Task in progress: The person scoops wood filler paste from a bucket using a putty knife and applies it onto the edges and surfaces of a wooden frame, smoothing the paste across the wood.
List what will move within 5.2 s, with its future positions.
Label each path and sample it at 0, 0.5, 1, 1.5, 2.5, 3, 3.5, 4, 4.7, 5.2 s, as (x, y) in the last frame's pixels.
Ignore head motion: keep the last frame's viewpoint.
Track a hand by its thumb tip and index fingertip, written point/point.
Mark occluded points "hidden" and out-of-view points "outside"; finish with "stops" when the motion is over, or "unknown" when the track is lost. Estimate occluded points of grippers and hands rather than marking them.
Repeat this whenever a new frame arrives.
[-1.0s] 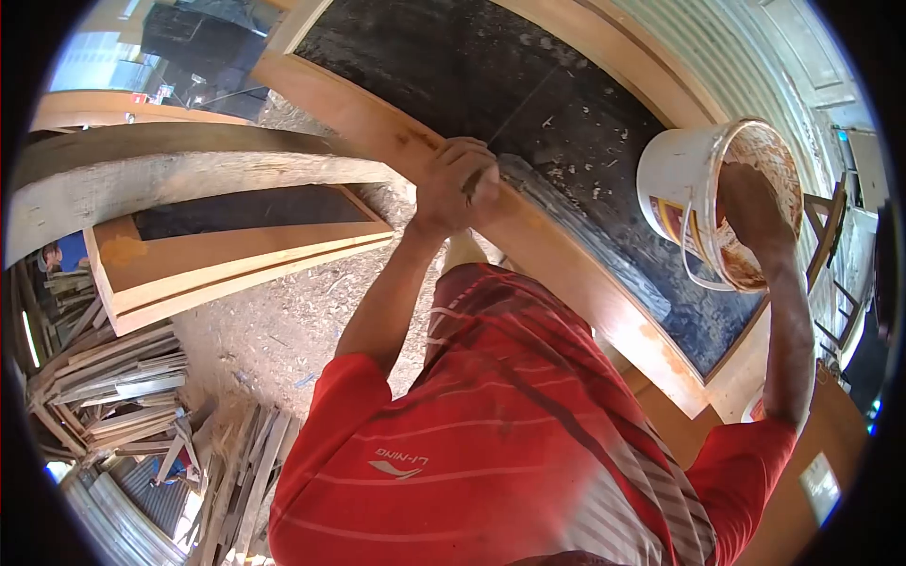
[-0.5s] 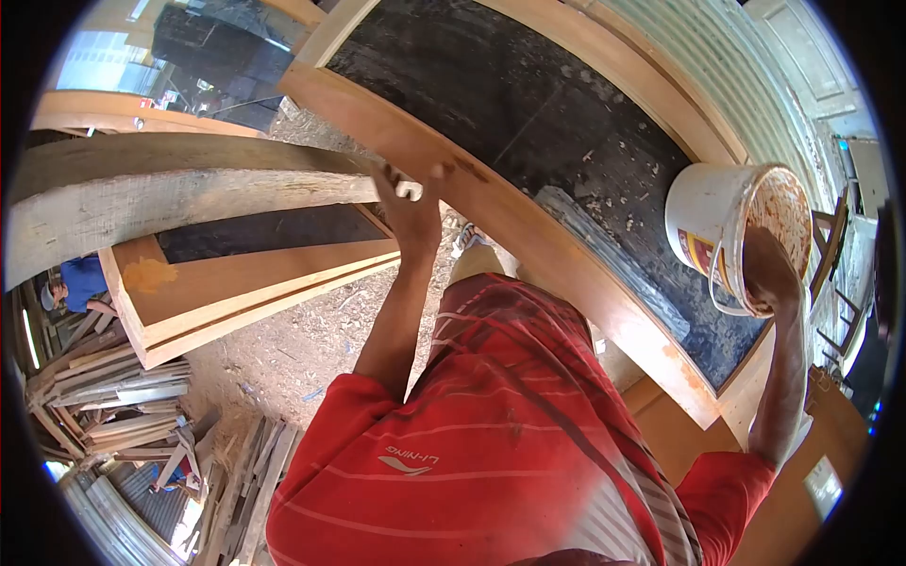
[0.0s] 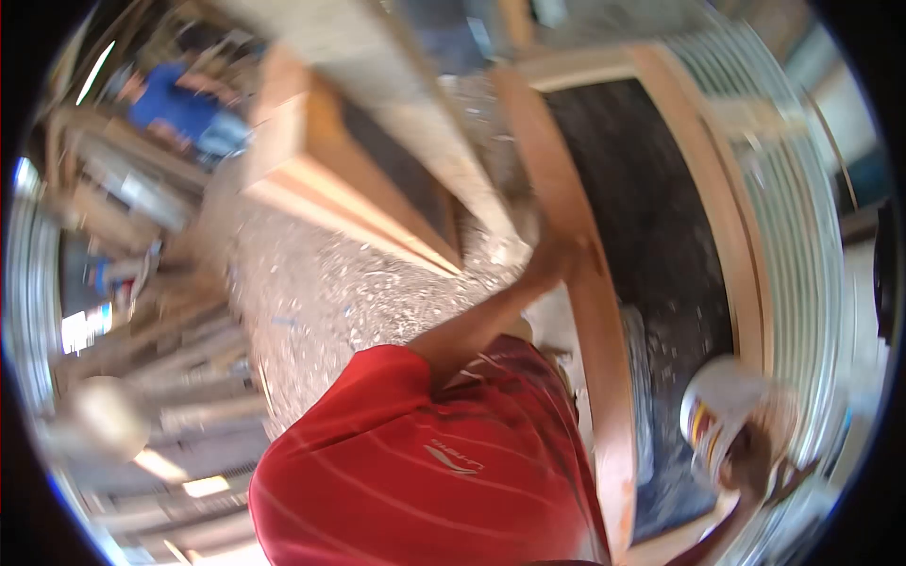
metal putty knife: (796, 480) (792, 444) (611, 314) (606, 299) (589, 247) (585, 254) (594, 283) (598, 290) (606, 287) (604, 279)
left hand: (580, 234)/(555, 208) (581, 230)/(560, 199) (544, 165)/(538, 161) (545, 163)/(543, 161) (531, 162)/(533, 149) (539, 172)/(551, 183) (537, 160)/(545, 170) (538, 165)/(548, 175) (543, 167)/(549, 171) (541, 174)/(546, 179)
right hand: (738, 434)/(733, 437) (783, 482)/(795, 453) (615, 347)/(619, 323) (610, 338)/(613, 310) (602, 290)/(596, 258) (591, 292)/(588, 262) (601, 308)/(601, 287) (603, 327)/(604, 303) (612, 326)/(610, 302) (610, 318)/(609, 295)

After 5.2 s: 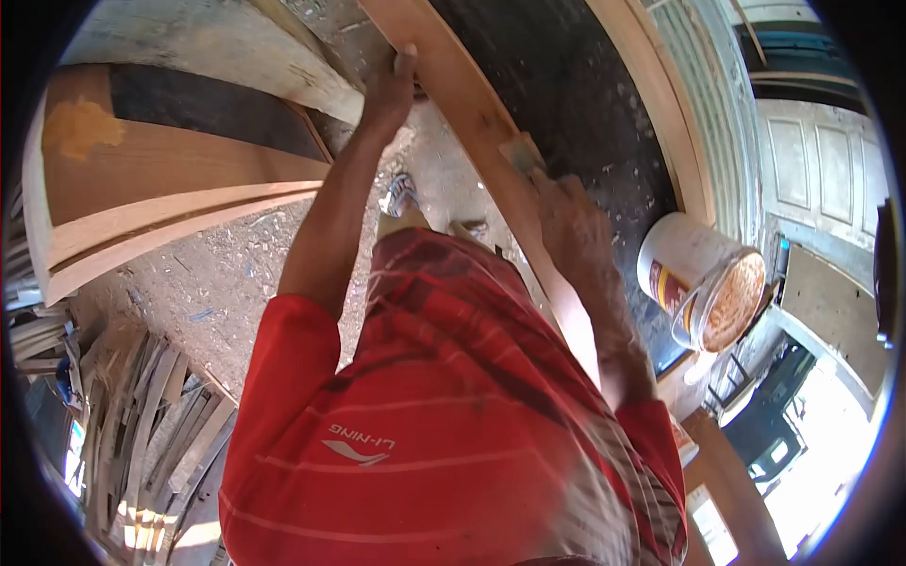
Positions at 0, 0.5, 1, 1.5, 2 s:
metal putty knife: (527, 158) (527, 145) (490, 86) (633, 217) hidden
left hand: (414, 51)/(419, 55) (414, 46)/(415, 48) (408, 44)/(412, 49) (519, 199)/(533, 140) (501, 141)/(484, 83)
right hand: (547, 202)/(539, 176) (545, 184)/(539, 157) (509, 128)/(503, 104) (647, 278)/(654, 246) (729, 293)/(723, 294)

